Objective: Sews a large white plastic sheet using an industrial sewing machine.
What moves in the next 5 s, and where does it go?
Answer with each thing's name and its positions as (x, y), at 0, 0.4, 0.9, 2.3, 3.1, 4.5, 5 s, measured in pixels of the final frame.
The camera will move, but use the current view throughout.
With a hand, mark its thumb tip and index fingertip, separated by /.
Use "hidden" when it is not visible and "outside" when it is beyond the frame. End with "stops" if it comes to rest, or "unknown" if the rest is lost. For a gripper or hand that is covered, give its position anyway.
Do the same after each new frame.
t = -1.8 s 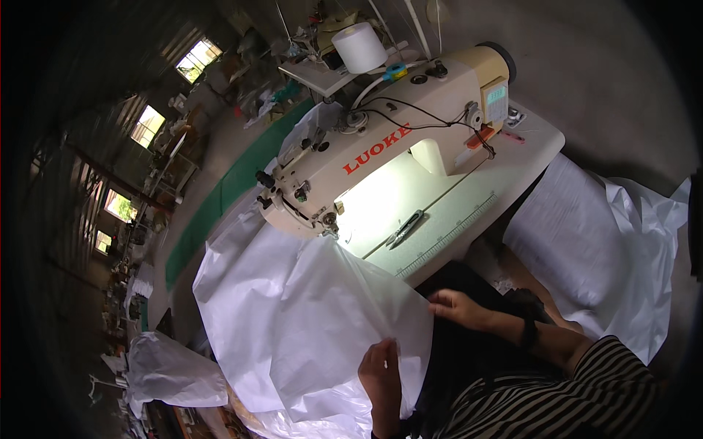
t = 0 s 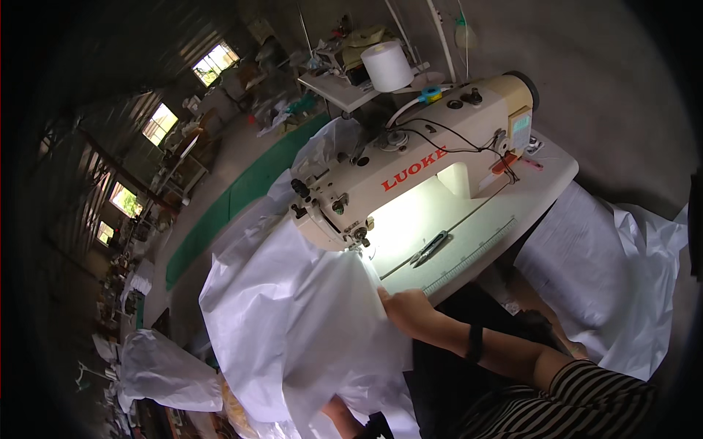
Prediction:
large white plastic sheet: (305, 329) (306, 331) (304, 335) (280, 318) (261, 330) (292, 371) (304, 363)
left hand: (306, 374)/(303, 372) (288, 346)/(266, 348) (289, 319)/(286, 326) (263, 303)/(262, 302) (320, 419)/(321, 402) outside (394, 432)/(391, 424)
right hand: (392, 307)/(382, 286) (393, 301)/(380, 283) (378, 281)/(369, 265) (424, 271)/(421, 265) (395, 355)/(386, 347) (457, 367)/(450, 365) (386, 407)/(375, 414)

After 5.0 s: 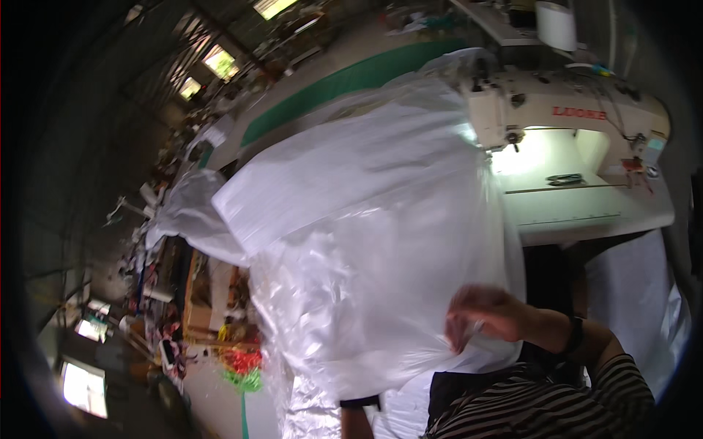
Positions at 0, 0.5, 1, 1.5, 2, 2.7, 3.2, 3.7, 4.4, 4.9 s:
large white plastic sheet: (368, 247) (389, 225) (389, 238) (398, 224) (379, 216) (390, 211) (386, 220) (372, 224) (395, 211) (402, 235)
left hand: (410, 356)/(411, 347) (440, 358)/(451, 322) (434, 322)/(433, 308) (486, 362)/(494, 344) (434, 283)/(443, 268) (238, 188)/(254, 166) (301, 204)/(290, 152) (229, 142)/(234, 118) (480, 382)/(490, 370) (403, 293)/(390, 252)
right hand: (466, 315)/(448, 319) (492, 325)/(487, 320) (510, 321)/(504, 312) (511, 327)/(508, 330) (510, 294)/(510, 293) (505, 295)/(504, 291) (500, 292)/(500, 287) (504, 290)/(505, 287) (522, 303)/(526, 287) (509, 316)/(507, 331)

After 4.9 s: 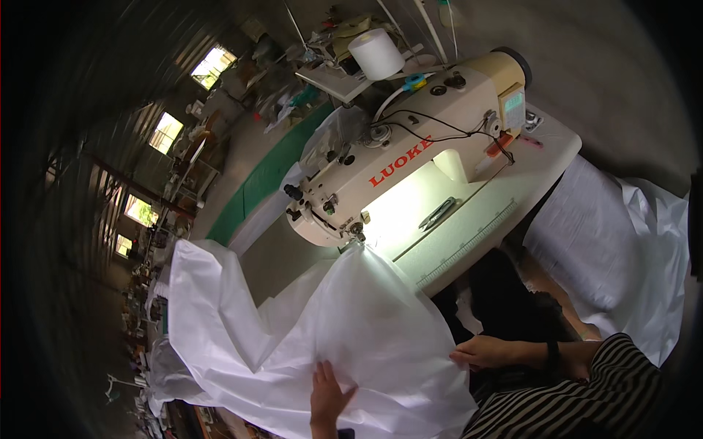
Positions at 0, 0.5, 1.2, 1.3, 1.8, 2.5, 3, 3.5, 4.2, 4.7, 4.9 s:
large white plastic sheet: (324, 346) (325, 338) (320, 344) (320, 344) (318, 343) (313, 337) (313, 338) (309, 334) (305, 334) (305, 333) (299, 328)
left hand: (354, 384)/(326, 360) (393, 291)/(384, 270) (395, 291)/(385, 269) (395, 291)/(384, 269) (390, 287)/(380, 269) (383, 282)/(381, 269) (376, 275)/(374, 257) (366, 270)/(367, 256) (358, 281)/(352, 267) (366, 267)/(354, 250) (364, 264)/(355, 245)
right hand: (453, 356)/(464, 364) (454, 334)/(458, 334) (442, 342)/(433, 325) (443, 335)/(434, 318) (457, 341)/(440, 325) (400, 282)/(401, 276) (402, 283)/(394, 272) (390, 280)/(381, 265) (385, 272)/(379, 257) (394, 278)/(385, 262) (387, 276)/(382, 262)

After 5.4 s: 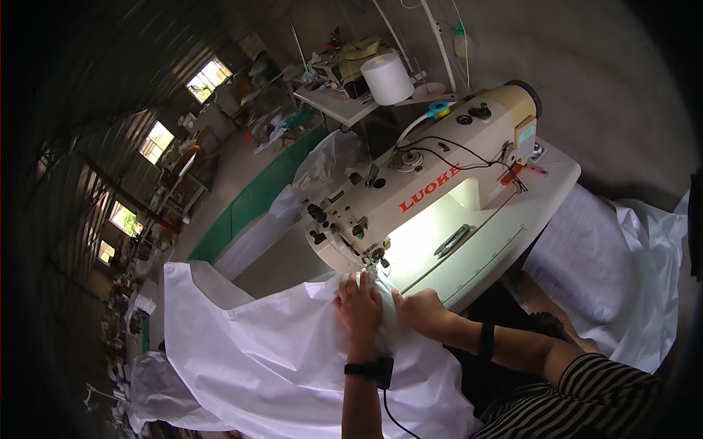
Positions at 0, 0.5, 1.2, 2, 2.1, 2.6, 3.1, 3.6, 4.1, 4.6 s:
large white plastic sheet: (308, 357) (308, 351) (323, 367) (322, 366) (324, 366) (331, 376) (332, 378) (328, 373) (333, 378) (324, 371)
left hand: (373, 291)/(362, 274) (376, 313)/(367, 291) (439, 404)/(417, 385) (368, 431)/(368, 427) (369, 434)/(369, 431) (434, 436)/(432, 428) outside (422, 431)/(421, 431) (441, 430)/(441, 427) (462, 416)/(459, 413)
right hand: (403, 304)/(394, 289) (403, 307)/(409, 297) (469, 412)/(460, 408) (453, 375)/(444, 364) (423, 382)/(420, 375) (459, 434)/(458, 428) outside (463, 400)/(451, 387) outside (419, 355)/(411, 346)

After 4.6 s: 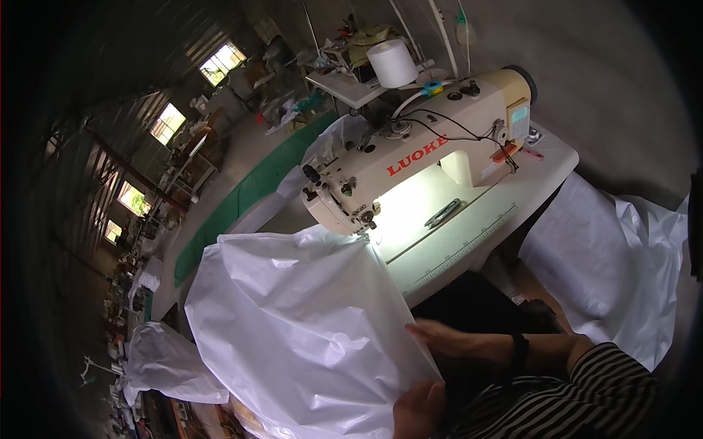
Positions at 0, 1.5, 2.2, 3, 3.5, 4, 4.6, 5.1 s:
large white plastic sheet: (308, 329) (322, 333) (321, 331) (318, 331) (314, 337) (331, 347) (324, 345) (330, 350)
left hand: (442, 391)/(438, 387) (316, 329)/(299, 313) (387, 366)/(366, 353) (340, 410)/(337, 407) (379, 427)/(375, 423) (425, 426)/(422, 420) (400, 429)/(392, 426) (444, 421)/(444, 417)
right hand: (402, 322)/(397, 315) (458, 347)/(453, 344) (404, 311)/(395, 304) (393, 296)/(400, 287) (427, 349)/(427, 337) outside (446, 398)/(440, 394) (474, 436)/(471, 429)

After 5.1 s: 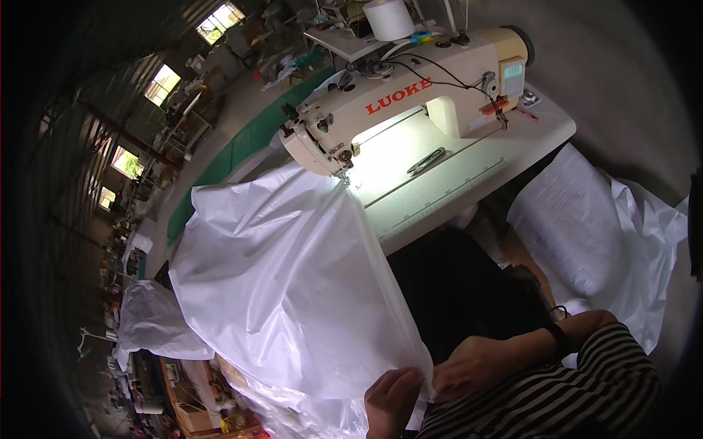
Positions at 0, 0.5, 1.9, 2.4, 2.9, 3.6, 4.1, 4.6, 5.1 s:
large white plastic sheet: (299, 291) (280, 287) (299, 279) (288, 267) (281, 265) (280, 259) stops
left hand: (414, 379)/(413, 375) (409, 370)/(408, 371) (376, 358)/(363, 361) (295, 346)/(286, 348) (282, 288)/(281, 299) (267, 256)/(261, 263) (337, 231)/(338, 208) (361, 223)/(363, 206) (361, 223)/(363, 207)
right hand: (442, 400)/(441, 392) (409, 293)/(380, 316) (426, 292)/(409, 265) (399, 276)/(385, 245) (377, 226)/(365, 207) (374, 221)/(362, 203) (369, 215)/(364, 200) (359, 169)/(359, 174) (363, 174)/(365, 179)

